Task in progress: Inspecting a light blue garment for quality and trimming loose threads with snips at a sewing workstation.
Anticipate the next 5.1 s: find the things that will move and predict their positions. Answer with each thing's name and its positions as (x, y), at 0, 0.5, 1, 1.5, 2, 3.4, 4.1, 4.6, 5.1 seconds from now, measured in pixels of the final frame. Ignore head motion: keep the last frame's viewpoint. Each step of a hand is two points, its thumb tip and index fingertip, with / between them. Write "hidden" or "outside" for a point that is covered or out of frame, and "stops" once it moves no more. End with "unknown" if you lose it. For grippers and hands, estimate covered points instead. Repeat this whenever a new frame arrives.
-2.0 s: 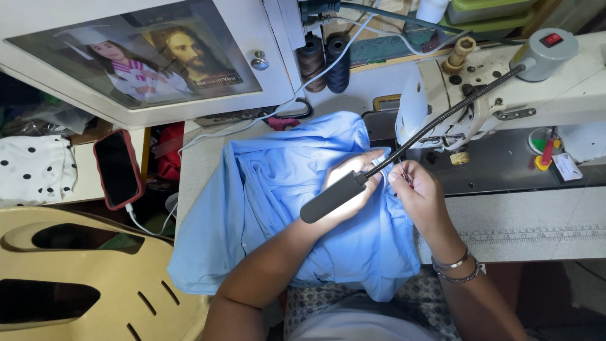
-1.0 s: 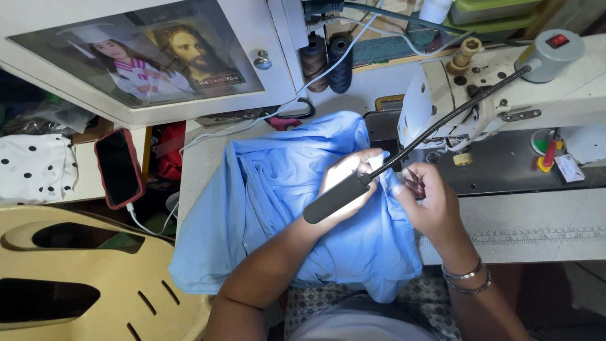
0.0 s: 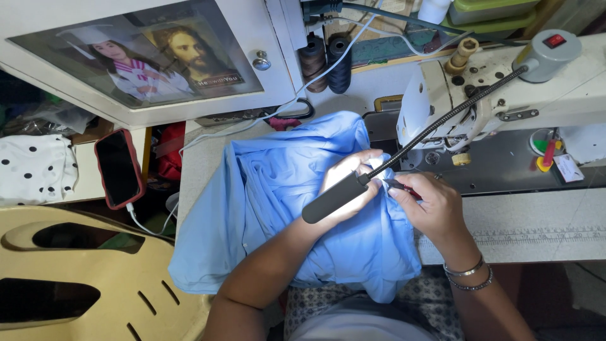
light blue garment: (291, 204) (291, 203) (291, 203) (291, 206) (280, 212) (279, 211) (285, 210) (285, 220) (285, 232)
red-handled thread snips: (406, 189) (408, 189) (418, 191) (455, 186) (474, 197) stops
dark green power plug with cord: (323, 6) (323, 6) (323, 6) (323, 6) (323, 6) (340, 13) hidden hidden hidden
left hand: (376, 179)/(380, 148) (379, 181)/(383, 151) (378, 180)/(383, 151) (364, 158)/(363, 142) (337, 150)/(328, 120) (334, 144)/(328, 112) (335, 152)/(335, 112) (345, 152)/(351, 120) (349, 178)/(346, 152)
right hand: (389, 189)/(396, 177) (392, 188)/(399, 176) (403, 189)/(406, 180) (453, 195)/(460, 177) (371, 196)/(362, 186) (375, 4)/(369, 18) (359, 155)/(351, 143) (333, 222)/(345, 217) (338, 241)/(350, 228)

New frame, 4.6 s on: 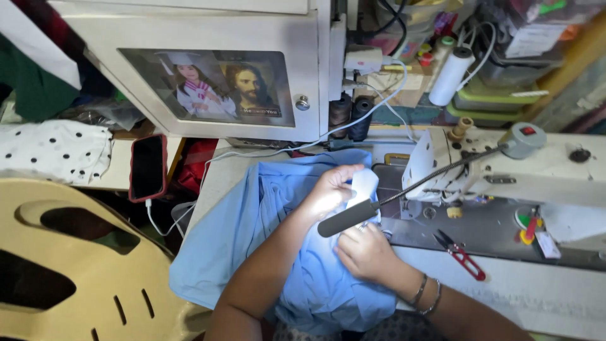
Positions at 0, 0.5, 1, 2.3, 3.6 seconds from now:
light blue garment: (289, 242) (288, 250) (294, 305) outside (349, 303)
left hand: (353, 193)/(363, 166) (354, 213)/(355, 191) (341, 276)/(351, 262) outside (306, 245)/(295, 244)
right hand: (334, 250)/(345, 248) (335, 269)/(348, 259) (353, 251)/(349, 241) (327, 301)/(330, 294) (351, 291)/(339, 264)

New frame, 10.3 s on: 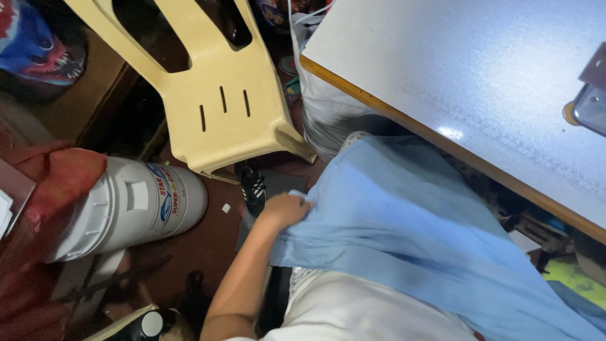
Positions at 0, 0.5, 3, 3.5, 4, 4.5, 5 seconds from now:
light blue garment: (412, 225) (417, 217) (387, 205) (431, 193) (385, 209) (379, 209) (393, 223)
left hand: (312, 203)/(304, 205) (295, 128)/(295, 125) (311, 197)/(314, 176) (234, 129)/(230, 126) (211, 146)/(208, 151) (199, 152)/(192, 157) (223, 158)/(215, 159)

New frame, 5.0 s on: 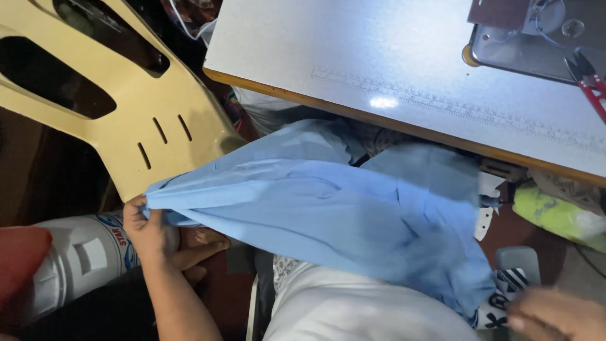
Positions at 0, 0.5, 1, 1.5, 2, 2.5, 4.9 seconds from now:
light blue garment: (350, 208) (332, 193) (330, 199) (314, 199) (310, 188) (308, 192) (341, 184)
left hand: (157, 198)/(148, 201) (132, 203)/(120, 213) (119, 196)/(104, 210) (109, 208)/(96, 221) (125, 193)/(111, 204) (125, 195)/(115, 206) (47, 188)/(20, 179)
right hand: (501, 311)/(504, 310) (444, 259)/(428, 253) (411, 240)/(425, 246) (426, 197)/(434, 201) (435, 191)/(418, 173) (421, 194)/(419, 198) unknown

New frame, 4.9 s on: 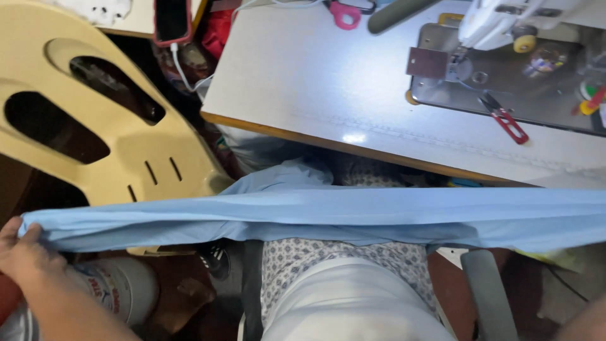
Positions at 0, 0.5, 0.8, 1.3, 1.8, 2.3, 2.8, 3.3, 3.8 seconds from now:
light blue garment: (322, 213) (333, 211) (329, 211) (354, 218) (351, 219) (337, 215) (331, 217) (334, 213) (338, 214)
left hand: (39, 222)/(13, 213) (85, 202)/(63, 192) (112, 191)/(101, 179) (236, 203)/(226, 168) (258, 213)/(255, 174) (207, 223)/(203, 207) (197, 233)/(195, 216) (215, 237)/(209, 207) (226, 240)/(215, 202)

